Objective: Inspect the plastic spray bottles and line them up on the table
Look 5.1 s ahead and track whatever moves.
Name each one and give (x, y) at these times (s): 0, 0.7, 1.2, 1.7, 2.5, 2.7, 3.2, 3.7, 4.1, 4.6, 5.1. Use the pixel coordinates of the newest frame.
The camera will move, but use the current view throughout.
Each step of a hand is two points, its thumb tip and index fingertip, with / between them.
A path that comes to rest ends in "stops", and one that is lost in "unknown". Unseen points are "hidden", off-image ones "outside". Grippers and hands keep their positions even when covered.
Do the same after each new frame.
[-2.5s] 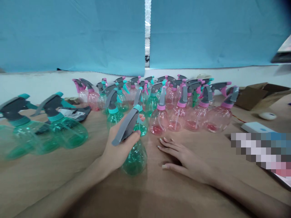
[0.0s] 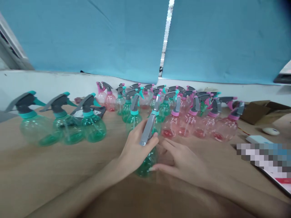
green spray bottle with grey trigger head: (148, 154) (113, 136) (113, 126) (114, 123) (114, 120) stops
green spray bottle with grey trigger head: (134, 120) (134, 120) (134, 120) (134, 120) (134, 122) (134, 122) (133, 134) (151, 153) (156, 154) (163, 148) (165, 146)
left hand: (156, 133)/(157, 122) (93, 144)/(91, 129) (87, 154)/(88, 144) (95, 154)/(97, 146) (115, 152)/(119, 145) (113, 156)/(117, 150) (128, 135)/(124, 128) (161, 133)/(158, 123) (161, 135)/(164, 127) (167, 132)/(170, 126) (168, 131)/(167, 132)
right hand: (153, 168)/(152, 143) (101, 144)/(114, 130) (102, 132)/(118, 121) (104, 127)/(118, 115) (128, 124)/(140, 111) (126, 122)/(138, 114) (130, 134)/(138, 127) (140, 161)/(151, 144) (171, 173)/(169, 150) (180, 173)/(171, 148) (180, 173)/(172, 149)

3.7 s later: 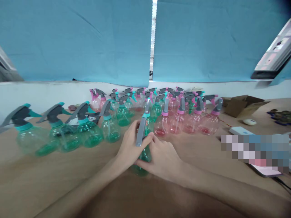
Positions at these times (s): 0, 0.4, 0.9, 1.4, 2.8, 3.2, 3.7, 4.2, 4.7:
green spray bottle with grey trigger head: (143, 151) (148, 152) (154, 146) stops
left hand: (151, 133)/(148, 124) (151, 135)/(153, 127) (157, 132)/(159, 126) (157, 131)/(157, 131) (158, 132)/(161, 126) stops
right hand: (134, 159)/(144, 143) (162, 167)/(161, 148) (171, 167)/(164, 146) (172, 167)/(164, 146) (173, 164)/(165, 147) stops

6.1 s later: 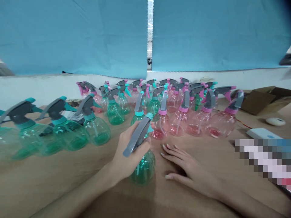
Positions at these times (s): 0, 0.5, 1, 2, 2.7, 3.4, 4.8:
left hand: (148, 139)/(148, 138) (148, 138)/(147, 139) (145, 139)/(148, 138) (148, 139)/(145, 139) (148, 140)/(146, 139) (152, 143)/(153, 142) unknown

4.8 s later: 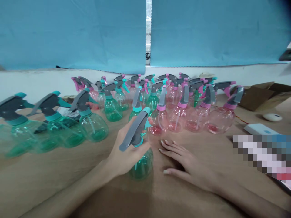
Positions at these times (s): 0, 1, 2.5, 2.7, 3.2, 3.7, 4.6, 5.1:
green spray bottle with grey trigger head: hidden (141, 154) (141, 154) (141, 154) (142, 154) (120, 155) (114, 125) (114, 120)

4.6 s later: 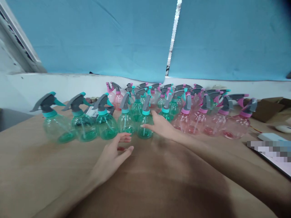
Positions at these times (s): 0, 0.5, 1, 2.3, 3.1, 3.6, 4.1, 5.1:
green spray bottle with grey trigger head: (165, 116) (165, 116) (165, 117) (178, 140) (182, 146) stops
left hand: (133, 144)/(131, 137) (141, 149)/(142, 142) (154, 146)/(157, 141) (171, 133)/(167, 127) (190, 125)/(188, 115) (186, 131)/(191, 131) (185, 130)/(191, 123) (185, 131)/(185, 129)
right hand: (142, 125)/(148, 116) (153, 126)/(154, 114) (160, 120)/(169, 108) (175, 146)/(177, 130) (184, 162)/(180, 133) (192, 154)/(188, 139) (189, 155)/(185, 140) (189, 157)/(184, 141)

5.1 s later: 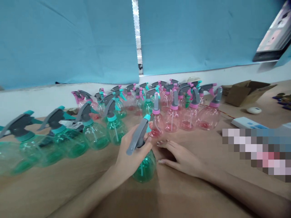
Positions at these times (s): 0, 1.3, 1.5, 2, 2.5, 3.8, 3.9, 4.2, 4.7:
left hand: (148, 139)/(149, 138) (146, 141)/(147, 142) (146, 141)/(147, 142) (147, 142)/(146, 142) (151, 140)/(151, 134) (147, 143)/(150, 133) (148, 142)/(151, 128) stops

